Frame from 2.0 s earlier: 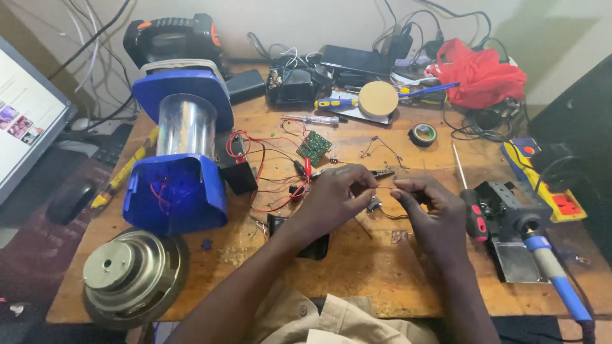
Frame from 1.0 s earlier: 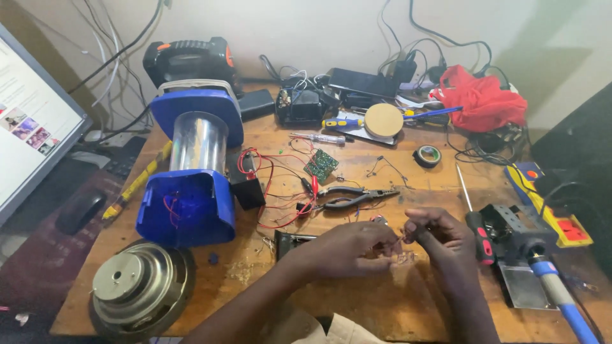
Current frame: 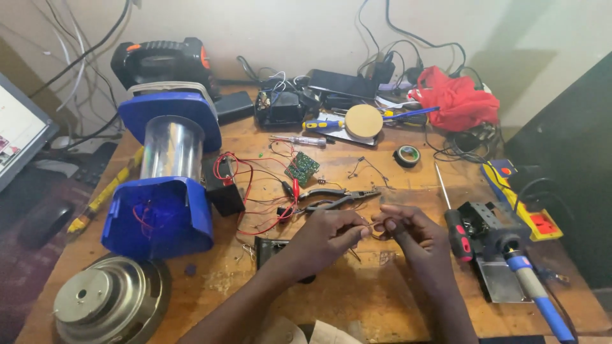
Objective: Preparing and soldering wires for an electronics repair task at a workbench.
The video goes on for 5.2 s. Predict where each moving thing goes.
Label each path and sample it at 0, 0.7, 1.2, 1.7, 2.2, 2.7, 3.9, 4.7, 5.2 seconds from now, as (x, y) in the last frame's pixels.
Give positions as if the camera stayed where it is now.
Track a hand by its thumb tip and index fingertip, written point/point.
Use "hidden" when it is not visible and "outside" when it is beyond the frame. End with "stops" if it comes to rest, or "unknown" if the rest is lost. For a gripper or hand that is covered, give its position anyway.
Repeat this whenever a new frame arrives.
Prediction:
short thin red wire: (374, 224) (376, 229) (380, 227) (384, 229) (332, 182) (365, 224) (291, 163) (364, 169) (349, 155)
black-handled needle-nose pliers: (339, 198) (339, 198) (339, 198) (339, 198) (339, 198) (339, 198) (370, 158) (367, 171) (362, 181)
left hand: (367, 230)/(368, 236) (377, 241)/(366, 255) (378, 230)/(369, 232) (378, 231)/(374, 236) (322, 187)/(322, 180) (366, 224)/(360, 221) (287, 170)/(292, 171) (365, 172)/(365, 167) (340, 165)/(336, 159)
right hand: (387, 222)/(382, 208) (387, 231)/(382, 229) (384, 233)/(382, 229) (395, 232)/(388, 228) (407, 220)/(404, 213) (367, 235)/(360, 228) (356, 168)/(370, 131) (348, 200)/(370, 164) (343, 196)/(333, 191)

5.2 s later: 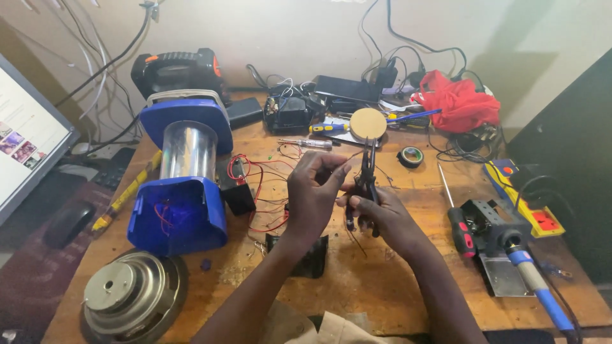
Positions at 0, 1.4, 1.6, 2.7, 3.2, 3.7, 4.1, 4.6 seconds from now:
short thin red wire: (355, 156) (349, 154) (354, 155) (353, 155) (351, 168) (365, 137) (364, 144) (361, 145)
black-handled needle-nose pliers: (368, 182) (364, 201) (363, 196) (363, 197) (369, 214) (370, 197) (369, 189) (365, 190)
left hand: (347, 165)/(343, 160) (341, 161)/(346, 162) (340, 163)/(351, 160) (343, 164)/(348, 164) (331, 167)/(343, 170) (348, 148)/(357, 146) (351, 153)/(357, 148) (351, 154)/(354, 151)
right hand: (349, 194)/(341, 190) (356, 222)/(351, 216) (354, 215)/(356, 213) (361, 215)/(369, 219) (355, 242)/(358, 241) (357, 221)/(353, 216) (357, 211)/(354, 206) (353, 209)/(354, 209)

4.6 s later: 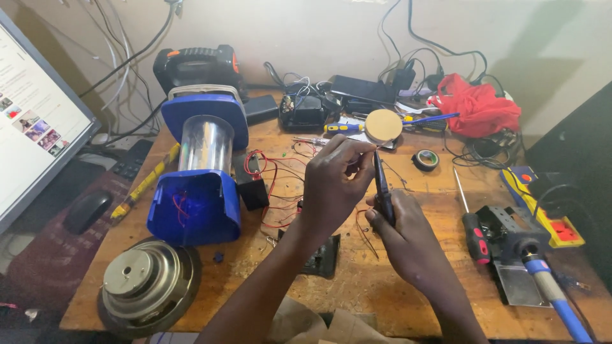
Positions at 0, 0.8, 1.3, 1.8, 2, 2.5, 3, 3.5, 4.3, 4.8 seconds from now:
short thin red wire: (381, 145) (370, 147) (373, 149) (384, 147) (393, 156) (394, 177) (401, 194) (399, 195) (409, 194) (414, 199)
black-handled needle-nose pliers: (382, 190) (371, 193) (397, 205) (408, 190) (408, 197) (413, 204) (420, 213) stops
left hand: (370, 154)/(373, 151) (361, 154)/(371, 152) (358, 148)/(370, 152) (371, 146)/(381, 147) (378, 159)/(385, 162) (387, 179)/(391, 181) (394, 191)/(403, 195) (394, 196)/(401, 198) (405, 195)/(416, 193) (406, 202)/(410, 200)
right hand: (369, 209)/(369, 209) (359, 220)/(362, 228) (391, 254)/(384, 258) (394, 203)/(408, 189) (404, 218)/(422, 195) (396, 179)/(395, 172) (411, 188)/(399, 195) (404, 192)/(400, 191) (395, 203)/(392, 219) (419, 208)/(417, 201)

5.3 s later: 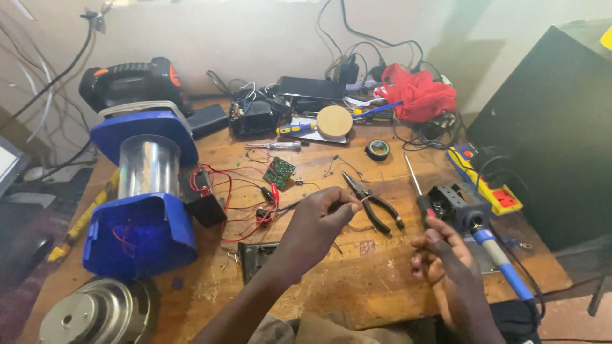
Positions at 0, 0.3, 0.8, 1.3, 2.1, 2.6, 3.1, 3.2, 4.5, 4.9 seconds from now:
short thin red wire: (364, 200) (369, 202) (367, 199) (357, 196) (349, 196) (348, 197) (349, 198) (349, 199) (346, 192) (343, 190)
blue and grey soldering iron: (496, 254) (496, 254) (523, 257) (531, 276) (417, 245) (416, 247) (416, 249) (415, 248) (410, 243) (404, 244)
left hand: (357, 205)/(353, 219) (361, 206)/(366, 210) (361, 205)/(358, 214) (350, 200)/(352, 205) (342, 203)/(345, 201) (340, 203)/(344, 200) (338, 202)/(342, 200) (336, 202)/(342, 201) (339, 195)/(337, 201) (340, 192)/(340, 202)
right hand: (433, 233)/(427, 220) (503, 251)/(494, 251) (544, 256)/(532, 252) (546, 270)/(512, 275) (417, 246)/(420, 240) (418, 248)/(418, 241) (416, 250)/(418, 243) (415, 250)/(416, 243) (413, 244)/(415, 238) (405, 244)/(409, 238)

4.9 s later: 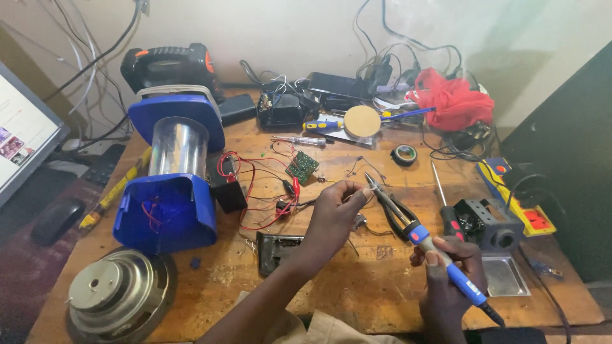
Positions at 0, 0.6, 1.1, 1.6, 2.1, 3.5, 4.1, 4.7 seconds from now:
short thin red wire: (373, 189) (368, 188) (370, 189) (370, 188) (367, 186) (387, 195) (379, 197) (376, 197)
blue and grey soldering iron: (431, 250) (421, 254) (422, 253) (418, 254) (448, 265) (527, 277) stops
left hand: (369, 190)/(368, 200) (359, 189)/(352, 200) (365, 190)/(355, 200) (364, 192)/(353, 204) (363, 187)/(349, 199) (381, 197)/(381, 201) (375, 199)/(377, 199) (369, 196)/(371, 201)
right hand: (432, 251)/(436, 246) (417, 258)/(427, 252) (418, 255)/(426, 252) (417, 256)/(425, 252) (447, 266)/(454, 258) (446, 235)/(433, 233) (383, 201)/(386, 190) (381, 197)/(380, 195)

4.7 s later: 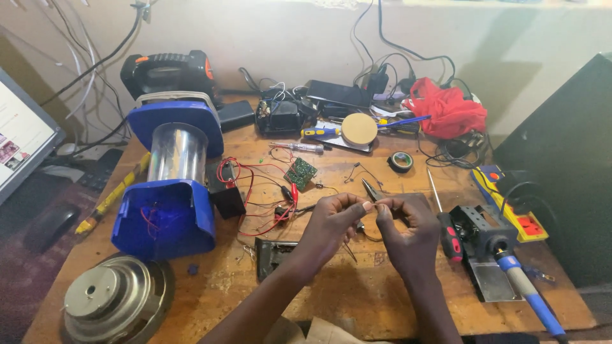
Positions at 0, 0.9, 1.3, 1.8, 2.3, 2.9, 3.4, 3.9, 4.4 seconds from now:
short thin red wire: (375, 204) (371, 206) (371, 206) (370, 212) (371, 214) (376, 225) (359, 213) (353, 217) (359, 212)
left hand: (368, 203)/(370, 208) (360, 207)/(365, 211) (363, 208)/(366, 210) (366, 209)/(366, 208) (368, 214)/(363, 216) (364, 222)/(368, 222) (353, 217)/(351, 212) (350, 221)/(345, 219) (356, 215)/(352, 217)
right hand: (381, 204)/(379, 202) (415, 199)/(408, 201) (381, 206)/(377, 203) (375, 212)/(374, 213) (374, 217)/(372, 220) (375, 221)/(363, 217) (365, 211)/(361, 214) (353, 217)/(352, 220) (364, 211)/(356, 215)

